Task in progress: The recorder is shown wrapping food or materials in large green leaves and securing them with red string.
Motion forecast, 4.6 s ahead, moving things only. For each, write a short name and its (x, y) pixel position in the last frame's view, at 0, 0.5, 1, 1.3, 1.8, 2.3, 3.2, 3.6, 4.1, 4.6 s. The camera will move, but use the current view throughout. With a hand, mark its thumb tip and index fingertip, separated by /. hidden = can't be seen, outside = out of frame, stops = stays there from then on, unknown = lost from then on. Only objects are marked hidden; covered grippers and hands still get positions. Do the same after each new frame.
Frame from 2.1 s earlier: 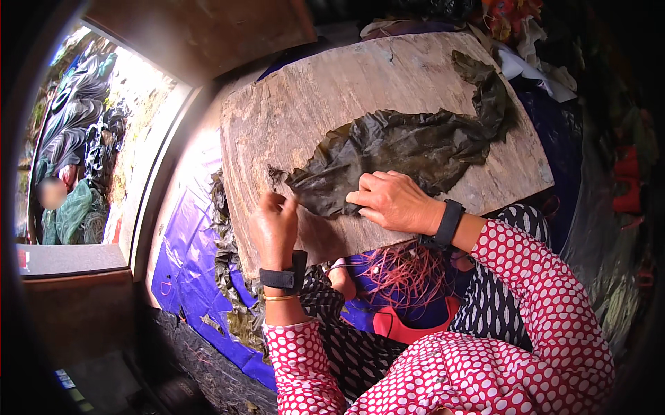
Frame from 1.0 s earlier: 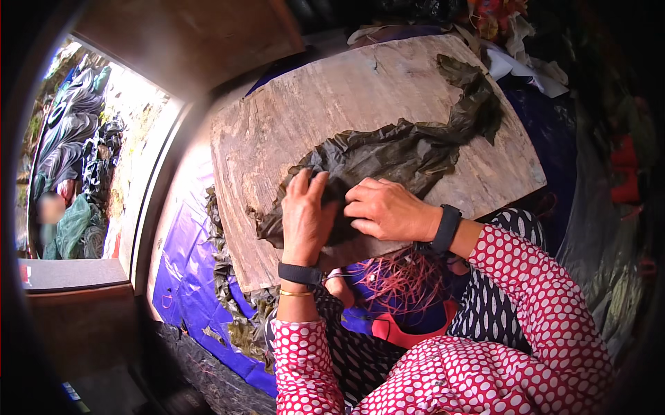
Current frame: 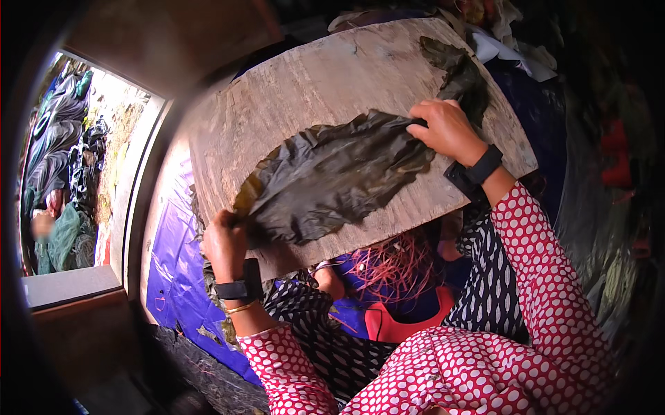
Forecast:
long dark green seaweed leaf: (382, 150) (388, 168) (383, 168) (381, 160) (381, 161) (381, 155) (401, 151) (403, 150) (416, 144) (405, 149)
left hand: (238, 224)/(235, 220) (338, 198)/(327, 158) (357, 210)/(336, 152) (361, 213)/(334, 150) (358, 194)/(328, 149) (344, 203)/(321, 147) (355, 170)/(344, 140) (370, 190)/(356, 139) (368, 192)/(351, 136) unknown
right hand: (412, 128)/(416, 117) (382, 138)/(390, 130) (368, 133)/(375, 118) (362, 121)/(364, 117) (359, 115)/(350, 105) (369, 100)/(357, 95) (470, 78)/(476, 61) (496, 60)/(493, 63) (565, 81)/(563, 79) (480, 139)/(479, 117)

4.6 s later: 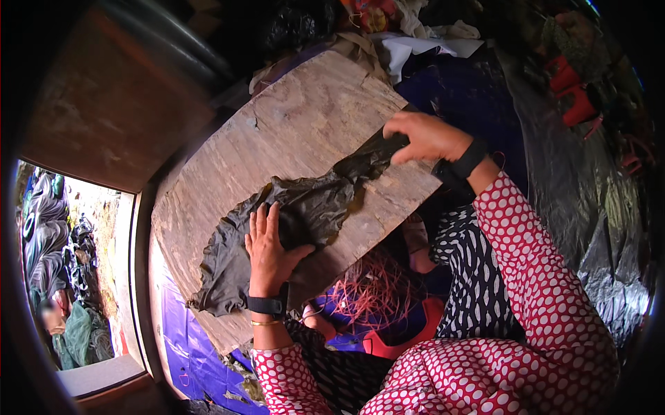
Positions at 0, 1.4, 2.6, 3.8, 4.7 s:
long dark green seaweed leaf: (327, 199) (315, 196) (315, 192) (333, 174) (322, 183)
right hand: (399, 159)/(391, 137) (327, 135)/(324, 123) (319, 122)/(316, 118) (423, 126)/(426, 123) (395, 79)/(392, 57)

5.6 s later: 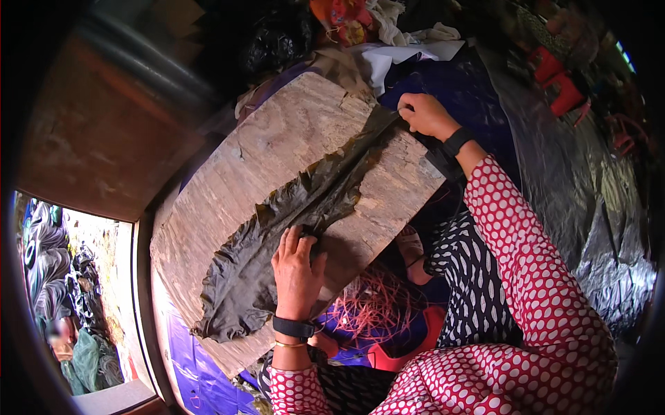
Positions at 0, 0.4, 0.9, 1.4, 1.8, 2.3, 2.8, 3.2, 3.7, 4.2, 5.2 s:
long dark green seaweed leaf: (310, 205) (308, 205) (310, 203) (304, 210) (282, 234) (291, 228) (316, 218) (338, 216) (337, 205) (338, 203) (346, 196)
left hand: (321, 258)/(313, 241) (320, 258)/(311, 240) (321, 261)/(312, 242) (281, 253)/(273, 240) (200, 315)/(188, 309) (199, 319)/(200, 317) (258, 251)/(254, 242) (370, 156)/(367, 144) (353, 125)/(350, 128) (350, 117)/(350, 123) (365, 126)/(365, 116)
right hand: (400, 114)/(405, 115) (416, 114)/(421, 116) (358, 87)/(357, 82) (382, 144)/(375, 134) (377, 144)/(378, 143) (390, 166)/(391, 165) (404, 128)/(403, 127) (401, 144)/(393, 140) (395, 145)/(388, 142) (390, 141)/(384, 136) (393, 139)/(387, 127)

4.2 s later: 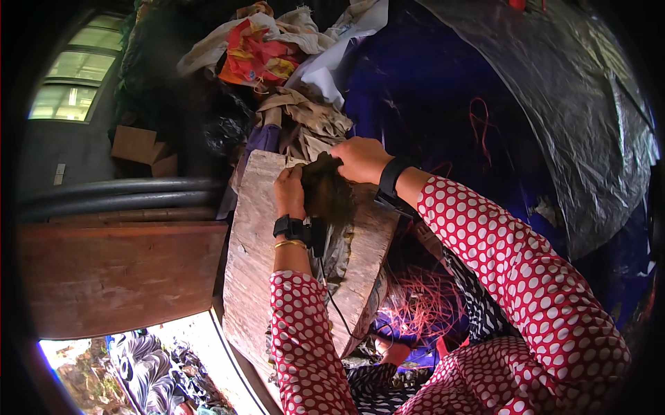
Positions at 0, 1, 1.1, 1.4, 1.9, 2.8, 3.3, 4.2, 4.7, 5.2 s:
long dark green seaweed leaf: (330, 251) (333, 243) (334, 242) (332, 243) (330, 239) (322, 261) (323, 270) (320, 267) (322, 268) (313, 270)
left hand: (300, 165)/(306, 167) (315, 167)/(313, 154) (317, 166)/(315, 153) (312, 159)/(318, 156) (308, 160)/(303, 154) (309, 209)/(301, 210) (311, 227)/(309, 227) (294, 225)/(289, 217) (314, 255)/(311, 245) (295, 260)/(288, 256)
right hand: (347, 167)/(340, 163) (349, 162)/(339, 150) (350, 164)/(341, 153) (339, 157)/(339, 156) (352, 148)/(348, 151) (338, 177)/(333, 179) (336, 191)/(333, 191) (337, 195)/(335, 194) (339, 192)/(337, 189) (333, 195)/(332, 193)

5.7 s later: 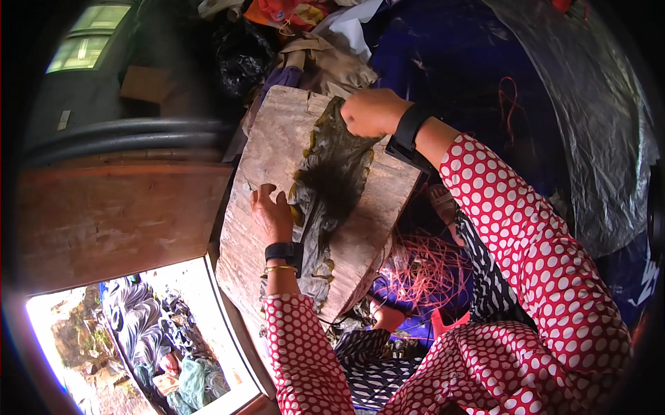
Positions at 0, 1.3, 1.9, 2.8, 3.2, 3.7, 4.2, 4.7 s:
long dark green seaweed leaf: (320, 210) (317, 194) (315, 195) (308, 242) (311, 253) (304, 267) (302, 273) (293, 297)
left hand: (281, 193)/(275, 189) (359, 177)/(356, 172) (360, 185)/(356, 180) (269, 335)/(267, 333) (274, 326)/(284, 328) (270, 324)/(275, 329) (266, 335)/(268, 339) (254, 351)/(250, 351)
right hand: (362, 127)/(364, 127) (380, 113)/(386, 110) (383, 113)/(387, 110) (321, 201)/(319, 194) (326, 234)/(327, 224) (318, 250)/(321, 239) (307, 267)/(308, 260) (308, 277)/(309, 270)

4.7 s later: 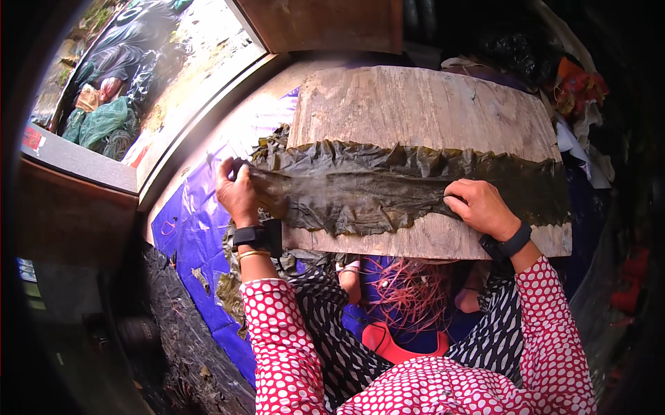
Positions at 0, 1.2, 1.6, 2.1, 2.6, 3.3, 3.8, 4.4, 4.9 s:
long dark green seaweed leaf: (405, 189) (441, 188) (447, 189) (450, 184) (447, 182) (450, 184) (450, 184) (449, 183) (438, 176)
left hand: (244, 165)/(235, 159) (407, 198)/(422, 190) (404, 202)/(420, 180) (408, 197)/(421, 174) (365, 161)/(368, 149) (333, 170)/(317, 162) (338, 213)/(325, 210) (339, 171)/(323, 178) (295, 174)/(288, 175)
right hand: (451, 200)/(453, 196) (448, 179)/(448, 165) (454, 180)/(455, 175) (438, 185)/(450, 178) (429, 181)/(437, 180) (436, 181)/(434, 180) (441, 185)/(438, 175) (445, 181)/(443, 177) (438, 188)/(436, 174)

